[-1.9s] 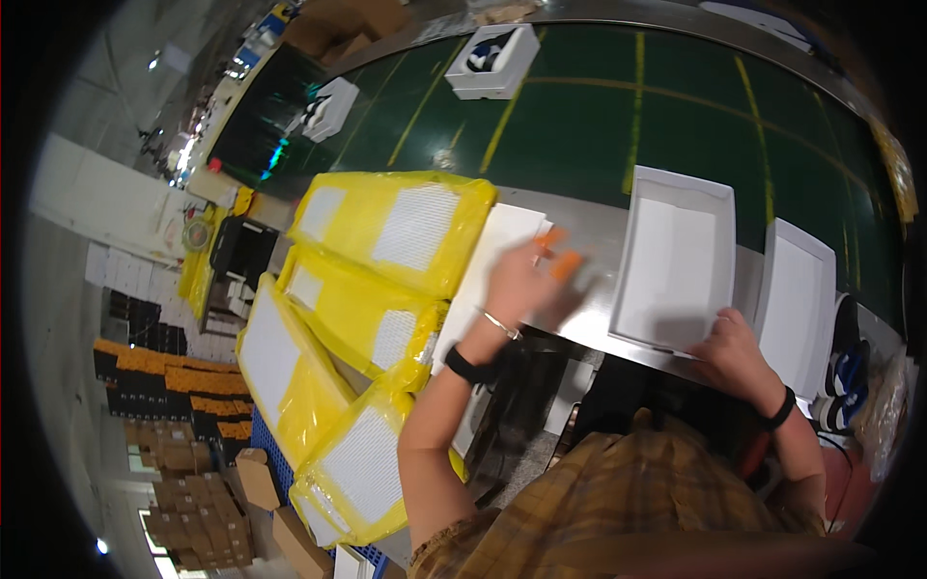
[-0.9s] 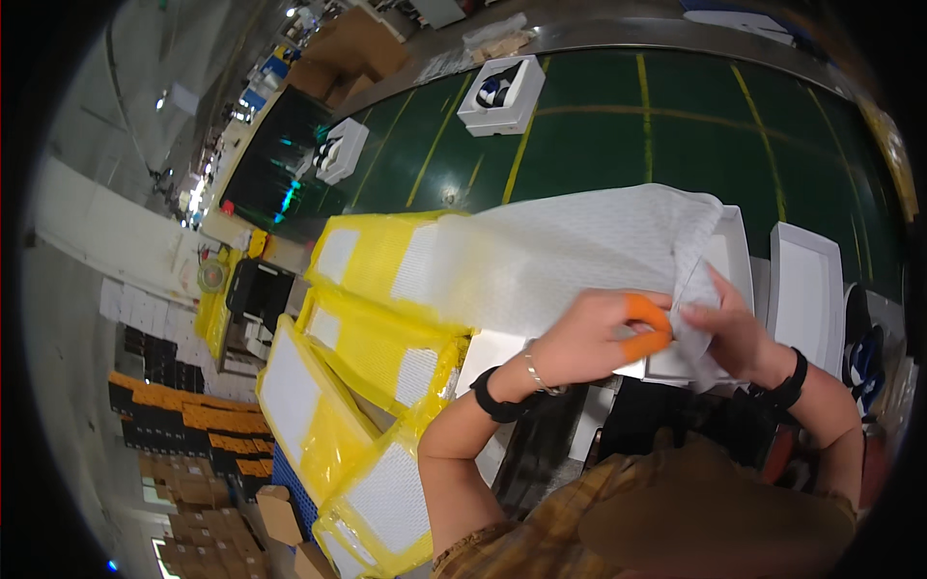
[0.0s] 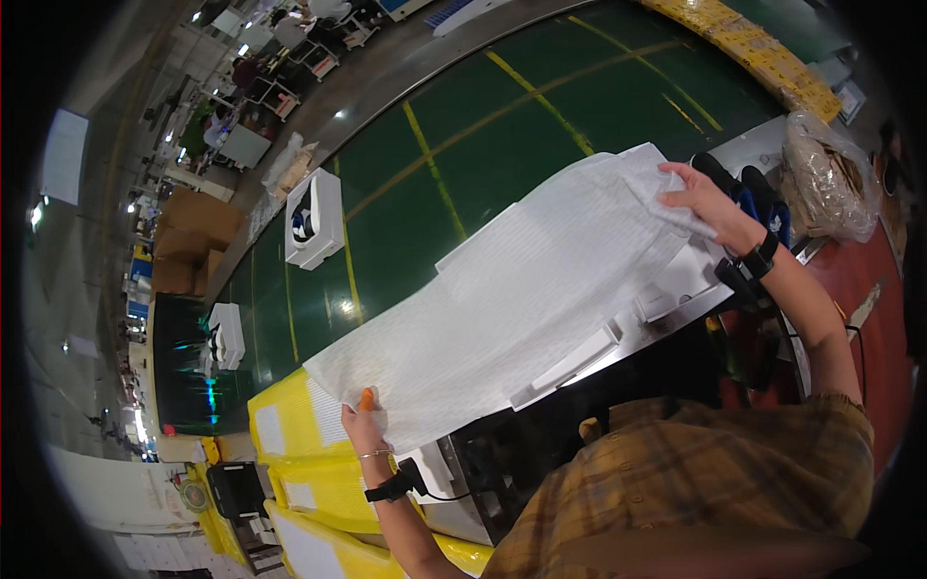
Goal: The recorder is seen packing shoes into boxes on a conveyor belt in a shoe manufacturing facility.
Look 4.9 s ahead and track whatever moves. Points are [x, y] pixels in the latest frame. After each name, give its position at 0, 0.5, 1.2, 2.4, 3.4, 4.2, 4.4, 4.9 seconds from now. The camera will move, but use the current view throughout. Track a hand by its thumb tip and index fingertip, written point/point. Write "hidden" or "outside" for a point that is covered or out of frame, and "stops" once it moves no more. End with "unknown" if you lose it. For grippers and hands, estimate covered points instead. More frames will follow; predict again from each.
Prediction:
white tissue paper sheet: [507, 297] [547, 286] [518, 313] [389, 400] [530, 305] [517, 304] [518, 323] [461, 351]
black sneaker with white sole: [768, 203] [764, 217] [764, 158] [468, 372] [491, 424] [491, 424] hidden hidden
black sneaker with white sole: [720, 179] [720, 179] [720, 179] [720, 179] [720, 179] [720, 179] [709, 229] [671, 189]
left hand: [368, 390]/[363, 389] [377, 389]/[372, 385] [382, 388]/[376, 384] [455, 398]/[447, 379] [517, 341]/[501, 310] [527, 394]/[512, 345] [475, 346]/[469, 331] [438, 322]/[427, 298]
right hand: [661, 201]/[652, 172] [742, 206]/[742, 162] [787, 171]/[778, 127] [495, 345]/[494, 322] [601, 390]/[593, 375] [666, 304]/[665, 295] [724, 280]/[733, 250] [719, 239]/[724, 223]

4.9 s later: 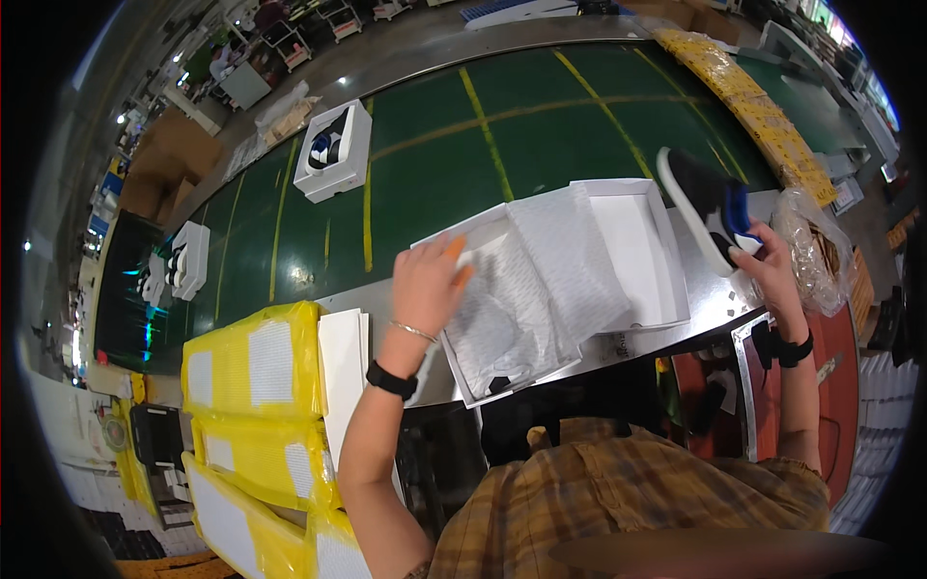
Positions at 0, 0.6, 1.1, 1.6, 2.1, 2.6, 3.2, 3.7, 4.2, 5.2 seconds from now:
white shoe box base: [495, 304] [495, 304] [495, 304] [495, 304] [495, 304] [495, 304] [495, 304] [474, 322] [464, 326] [778, 74]
white GEOX box lid: [632, 253] [632, 253] [632, 253] [632, 253] [632, 253] [617, 247] [577, 271] [472, 315] [466, 319] [784, 64]
white tissue paper sheet: [529, 289] [529, 289] [529, 289] [515, 283] [493, 303] [498, 320] [498, 320] hidden hidden hidden
black sneaker with white sole: [705, 207] [460, 279] [527, 285] [496, 295] hidden hidden hidden hidden hidden hidden
left hand: [469, 274]/[466, 246] [457, 269]/[442, 266] [504, 259]/[501, 275] [452, 241]/[455, 228] [475, 328]/[470, 267] [485, 312]/[480, 264] [526, 297]/[485, 247] [429, 336]/[416, 317] [408, 366]/[431, 354] [393, 325]/[396, 310]
right hand: [732, 255]/[738, 244] [602, 350]/[594, 323] [607, 323]/[600, 344] [532, 341]/[521, 323] [521, 393]/[521, 383] [563, 278]/[568, 268] [654, 286]/[636, 257] [503, 289]/[513, 250] [500, 342]/[504, 310] [684, 162]/[681, 134]

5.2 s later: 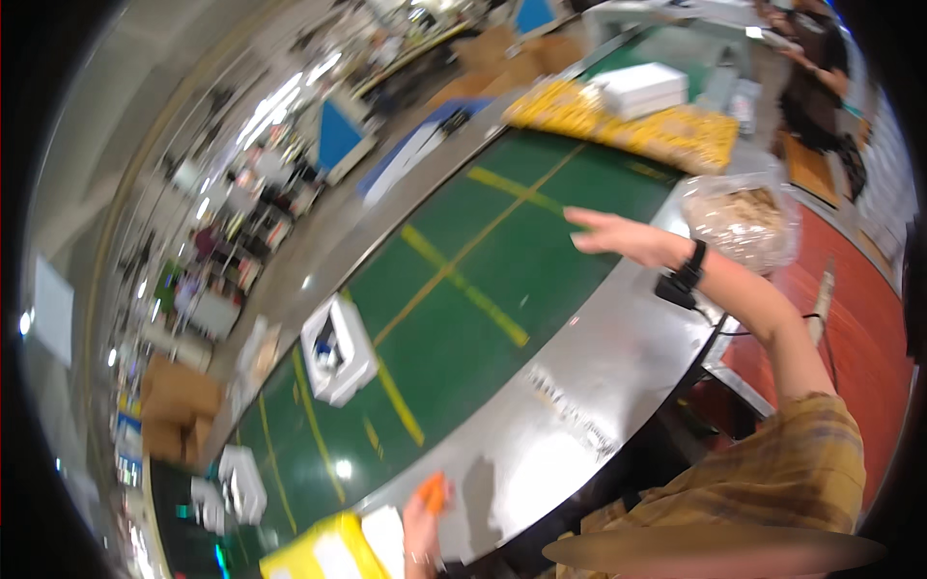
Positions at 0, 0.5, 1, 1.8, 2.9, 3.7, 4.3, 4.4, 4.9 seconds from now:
white shoe box base: [338, 350] [338, 350] [345, 348] [459, 464] [485, 486] [485, 486] [469, 459] [465, 457] [462, 464]
white GEOX box lid: hidden hidden hidden [554, 473] [538, 510] [538, 510] [536, 487] [544, 463] [532, 457]
black sneaker with white sole: [335, 340] [335, 340] [344, 335] [481, 457] [561, 340] [656, 307] stops
black sneaker with white sole: [323, 350] [323, 350] [332, 349] [444, 484] [479, 436] [590, 357] stops
left hand: [444, 484]/[442, 471] [371, 417]/[351, 396] [370, 386]/[360, 369] [532, 520]/[526, 509] [487, 475]/[461, 453] [486, 477]/[466, 451] [516, 525]/[500, 527] [502, 525]/[488, 530] [511, 527]/[498, 531]
right hand: [593, 245]/[585, 210] [626, 408]/[583, 349] unknown

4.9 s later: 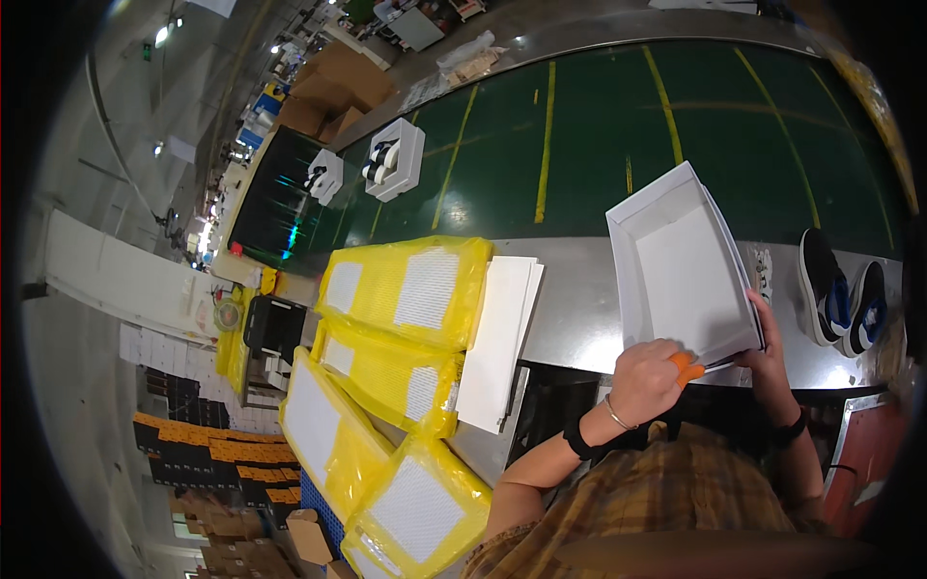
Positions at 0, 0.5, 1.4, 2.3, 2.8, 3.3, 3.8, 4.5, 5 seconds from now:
white shoe box base: [681, 272] [608, 254] [674, 278] [612, 292] stops
white GEOX box lid: [750, 318] [756, 290] [769, 274] stops
black sneaker with white sole: [866, 308] [866, 308] [866, 308] [866, 308] [866, 308] [866, 308] [862, 308] [673, 249] [639, 294]
white tissue paper sheet: [427, 288] [427, 288] [427, 288] [524, 282] [612, 296] [627, 279] [640, 284] [596, 288] [593, 297]
left hand: [700, 368]/[684, 362] [603, 323]/[579, 327] [627, 342]/[623, 327] [588, 328]/[592, 317] [465, 307]/[436, 308] [455, 293]/[444, 301] [469, 299]/[453, 301] [463, 301]/[447, 302] [464, 297]/[461, 284]
right hand: [746, 361]/[745, 294] [809, 345]/[808, 313] [702, 369]/[693, 360] [634, 357]/[623, 305] [749, 335]/[745, 293] [789, 307]/[796, 276] [856, 311]/[872, 284] [695, 248]/[697, 208] [642, 298]/[656, 267]

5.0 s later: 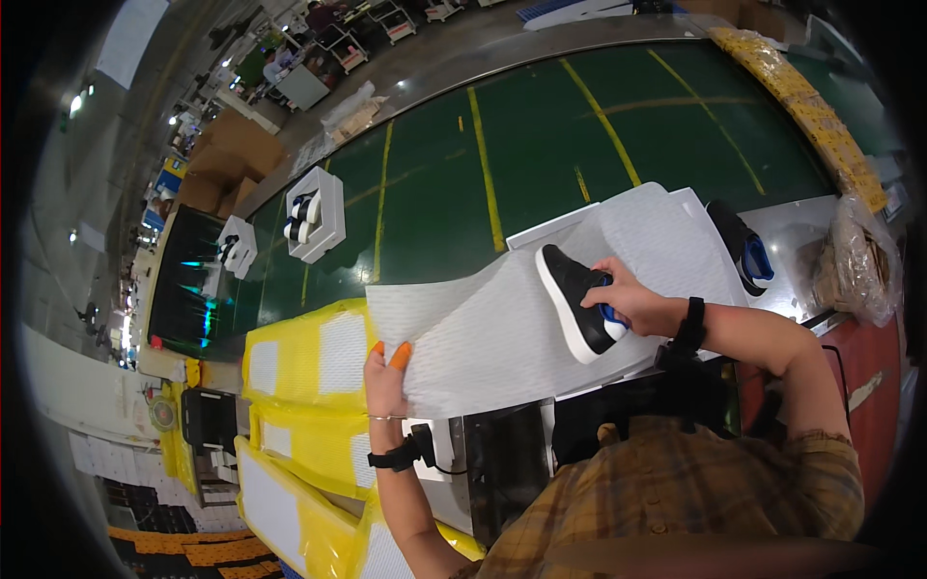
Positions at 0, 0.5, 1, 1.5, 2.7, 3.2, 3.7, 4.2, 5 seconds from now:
black sneaker with white sole: [579, 303] [550, 325] [571, 359] hidden hidden hidden hidden hidden hidden
black sneaker with white sole: [740, 246] [740, 246] [740, 246] [740, 246] [740, 246] [740, 246] [740, 246] [725, 256] [572, 282]
white tissue paper sheet: [529, 318] [491, 315] [577, 283] [597, 288] [600, 289] [592, 292] [587, 294] [575, 292] [579, 354]
left hand: [407, 348]/[400, 336] [464, 398]/[465, 367] [512, 370]/[494, 328] [595, 340]/[579, 266] [556, 278]/[547, 270] [575, 335]/[578, 301] [572, 343]/[566, 305] [594, 356]/[584, 336] [556, 328]/[551, 302]
right hand: [583, 306]/[588, 274] [557, 323]/[561, 298] [559, 362]/[567, 308] [647, 301]/[647, 253] [639, 354]/[630, 336] [637, 357]/[625, 339] [690, 323]/[685, 291] [751, 312]/[760, 278] [642, 338]/[645, 289]

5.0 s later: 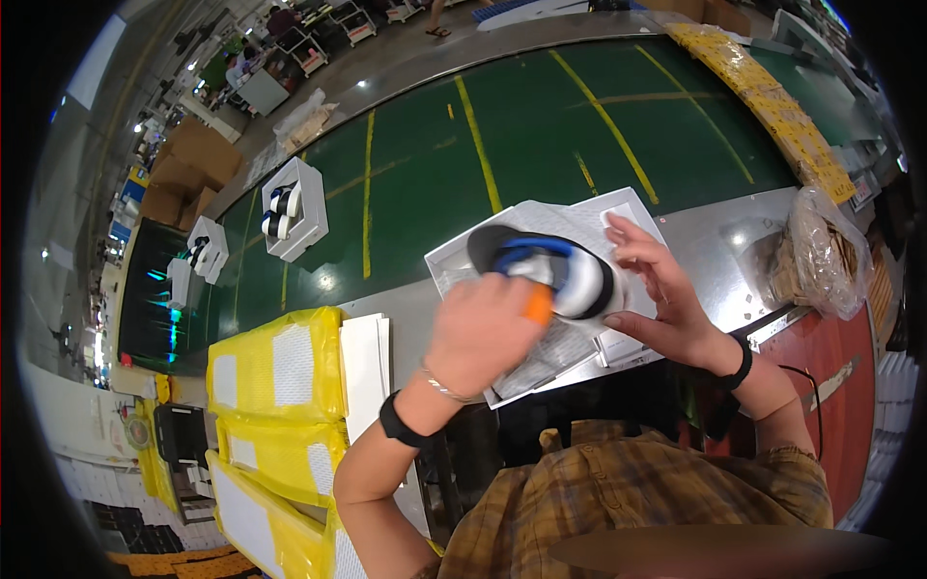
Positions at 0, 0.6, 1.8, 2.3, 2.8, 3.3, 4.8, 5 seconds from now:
white shoe box base: [507, 311] [507, 311] [507, 311] [507, 311] [507, 311] [507, 311] [467, 329] [485, 327]
white GEOX box lid: [616, 246] [616, 246] [616, 246] [616, 246] [616, 246] [609, 281] [471, 353] [524, 352]
black sneaker with white sole: [543, 271] [523, 285] hidden hidden hidden hidden hidden hidden
white tissue paper sheet: [553, 340] [553, 340] [498, 312] [490, 312] [488, 327] [488, 327] hidden hidden
left hand: [529, 317]/[523, 292] [512, 260]/[498, 276] [509, 318]/[485, 281] [502, 319]/[478, 272] [483, 315]/[459, 273] [459, 314]/[442, 277] [424, 376]/[443, 363] [414, 374]/[444, 361]
right hand: [612, 321]/[614, 274] [612, 296]/[601, 315] [560, 352]/[555, 352] [550, 353]/[551, 352] [553, 338]/[545, 335] [567, 314]/[568, 299] [500, 358]/[511, 324] [538, 377]/[533, 352]

